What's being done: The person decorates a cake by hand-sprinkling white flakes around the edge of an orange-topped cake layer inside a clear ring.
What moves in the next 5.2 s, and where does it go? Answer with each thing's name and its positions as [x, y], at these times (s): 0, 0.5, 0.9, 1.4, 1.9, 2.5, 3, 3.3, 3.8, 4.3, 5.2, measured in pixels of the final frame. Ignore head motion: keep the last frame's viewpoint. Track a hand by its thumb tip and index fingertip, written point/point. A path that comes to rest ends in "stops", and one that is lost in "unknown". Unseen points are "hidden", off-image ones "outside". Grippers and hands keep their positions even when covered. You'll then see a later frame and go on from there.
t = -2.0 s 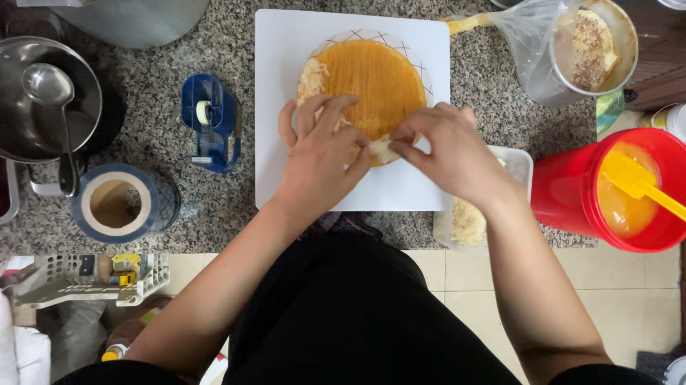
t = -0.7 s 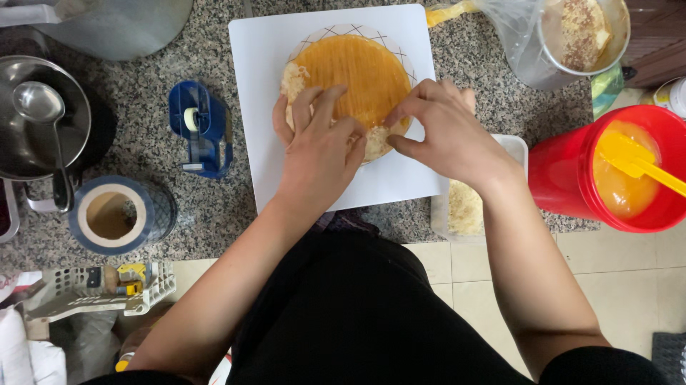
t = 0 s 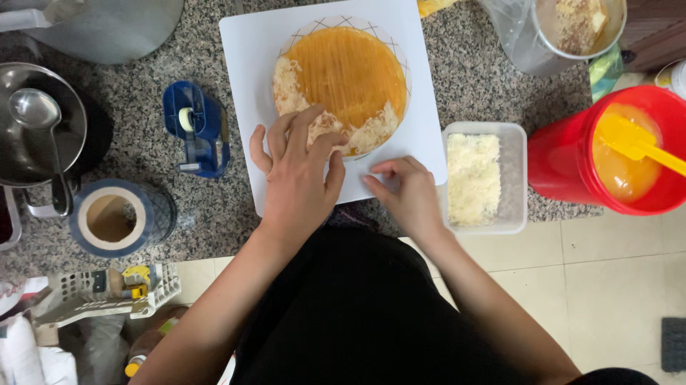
orange-topped cake on white square board: [339, 93] [339, 93] [339, 93] [339, 93] [339, 93] [339, 93] [345, 90] [348, 95] [339, 96] [325, 98] [329, 94]
pinch of white flakes: hidden hidden hidden hidden hidden hidden hidden [515, 197] [475, 136] [351, 147] [341, 142]
left hand: [338, 158]/[340, 142] [338, 162]/[339, 148] [348, 148]/[345, 137] [359, 138]/[354, 134] [360, 133]/[349, 118] [379, 171]/[394, 168] [376, 209]/[386, 207] [355, 210]/[365, 204] [309, 198]/[318, 190] [282, 167]/[273, 148] [328, 148]/[317, 144]
right hand: [369, 179]/[374, 172] [368, 164]/[377, 162] [385, 143]/[382, 135] [368, 147]/[371, 138] [485, 124]/[495, 122] [476, 196]/[485, 194] [483, 192]/[493, 187] [511, 194]/[520, 194] [480, 145]/[482, 135] [359, 147]/[361, 133] [354, 145]/[355, 137]

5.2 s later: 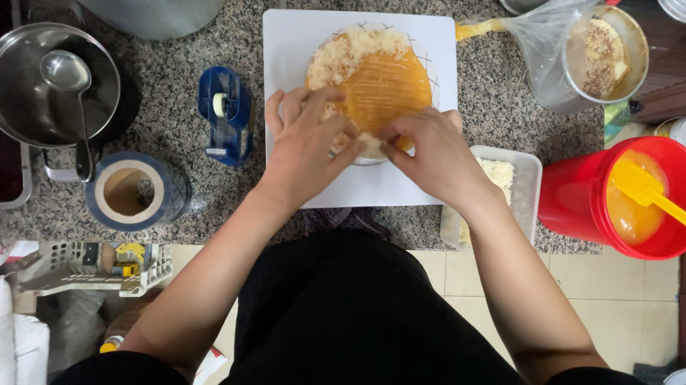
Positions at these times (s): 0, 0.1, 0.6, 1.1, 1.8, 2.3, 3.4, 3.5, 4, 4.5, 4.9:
left hand: [358, 149]/[347, 143] [351, 145]/[339, 124] [286, 152]/[274, 137] [354, 144]/[356, 124] [366, 136]/[360, 135] [364, 146]/[361, 139] [376, 127]/[372, 123] [380, 131]/[380, 118] [403, 139]/[396, 135] [404, 136]/[398, 131] [413, 128]/[413, 122]
right hand: [383, 149]/[384, 141] [386, 148]/[391, 142] [385, 147]/[391, 144] [396, 148]/[404, 143] [373, 145]/[385, 136] [377, 141]/[385, 139] [412, 135]/[412, 119] [421, 129]/[420, 119] [421, 138]/[424, 129] [421, 143]/[425, 129] [452, 131]/[451, 116]

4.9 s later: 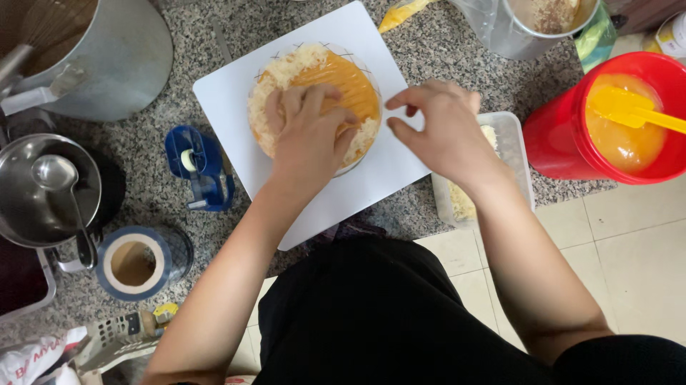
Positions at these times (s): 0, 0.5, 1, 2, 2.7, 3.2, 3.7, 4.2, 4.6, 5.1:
orange-topped cake on white square board: [313, 112] [313, 112] [313, 112] [313, 112] [313, 112] [317, 110] [327, 109] [315, 110] stops
pinch of white flakes: hidden hidden hidden hidden hidden hidden hidden [507, 170] [395, 134] [323, 153]
left hand: [354, 134]/[351, 128] [351, 149]/[347, 150] [336, 162]/[347, 157] [306, 174]/[322, 167] [350, 201]/[363, 183] [399, 218]/[417, 194] [370, 231]/[388, 208] [292, 235]/[298, 206] [260, 203]/[255, 182] [304, 165]/[300, 166]
right hand: [391, 125]/[389, 111] [434, 125]/[434, 117] [398, 145]/[370, 143] [480, 145]/[469, 135] [495, 171]/[497, 163] [476, 186]/[482, 180] [483, 186]/[494, 175] [505, 176]/[522, 162] [398, 149]/[398, 130] [344, 153]/[345, 141]

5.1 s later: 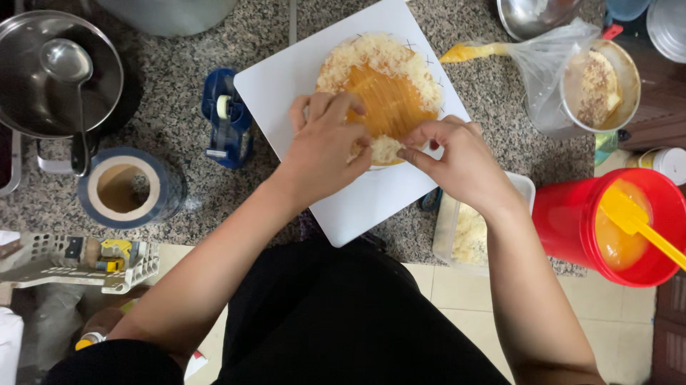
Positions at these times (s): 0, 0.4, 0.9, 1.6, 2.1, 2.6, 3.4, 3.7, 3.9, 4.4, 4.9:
left hand: [366, 154]/[360, 154] [368, 151]/[365, 148] [359, 150]/[351, 151] [359, 150]/[356, 147] [372, 145]/[370, 139] [362, 135]/[355, 134] [396, 157]/[390, 152] [393, 161]/[385, 157] [391, 156]/[391, 148] [397, 156]/[391, 141] [400, 146]/[391, 130]
right hand: [406, 157]/[409, 146] [396, 157]/[395, 135] [387, 158]/[388, 145] [404, 157]/[403, 150] [419, 140]/[412, 131] [384, 141]/[391, 133] [406, 152]/[414, 138] [408, 141]/[416, 131] [404, 156]/[409, 144] [411, 145]/[413, 140] [423, 135]/[427, 133]

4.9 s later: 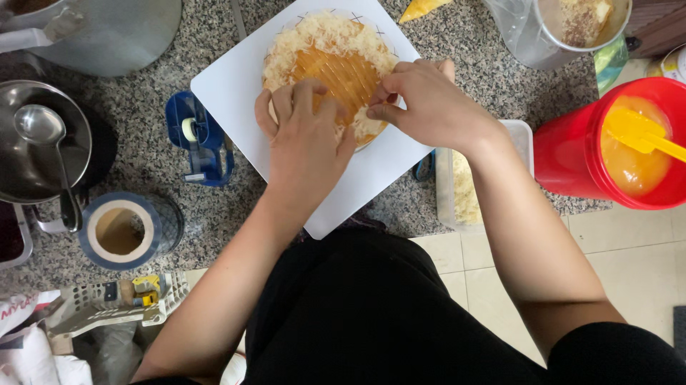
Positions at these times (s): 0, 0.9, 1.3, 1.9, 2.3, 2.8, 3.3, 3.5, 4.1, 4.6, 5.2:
orange-topped cake on white square board: [328, 86] [328, 86] [328, 86] [328, 86] [324, 86] [342, 86] [342, 91] [348, 92] [338, 94] stops
pinch of white flakes: hidden hidden hidden hidden hidden hidden [519, 159] [466, 116] [374, 136] hidden hidden
left hand: [350, 131]/[337, 118] [355, 139]/[355, 127] [348, 146]/[361, 126] [308, 186]/[283, 167] [293, 175]/[269, 155] [341, 198]/[331, 169] [341, 201]/[338, 182] [337, 198]/[332, 182] [354, 151]/[350, 143] [359, 151]/[354, 146] [360, 146]/[350, 134]
right hand: [372, 114]/[379, 109] [380, 120]/[388, 112] [476, 110]/[479, 107] [468, 188]/[483, 172] [481, 185]/[496, 176] [477, 195]/[490, 189] [517, 165]/[528, 163] [471, 134]/[478, 121] [382, 131]/[376, 113] [393, 128]/[386, 112] [379, 141]/[383, 121]

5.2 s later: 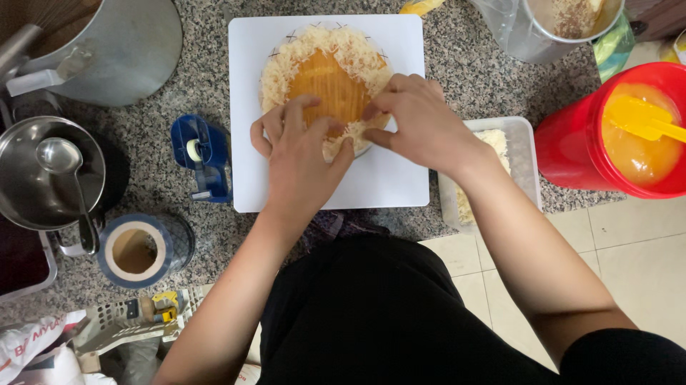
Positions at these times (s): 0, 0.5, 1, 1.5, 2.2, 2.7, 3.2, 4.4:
left hand: [347, 146]/[336, 134] [337, 141]/[327, 138] [330, 152]/[319, 144] [315, 138]/[306, 133] [321, 160]/[320, 146] [325, 194]/[315, 192] [335, 196]/[328, 195] [329, 202]/[321, 198]
right hand: [366, 139]/[369, 119] [368, 131]/[380, 132] [353, 143]/[361, 129] [346, 131]/[359, 121] [409, 124]/[402, 114] [498, 187]/[503, 181] [477, 196]/[485, 192] [487, 182]/[500, 178]

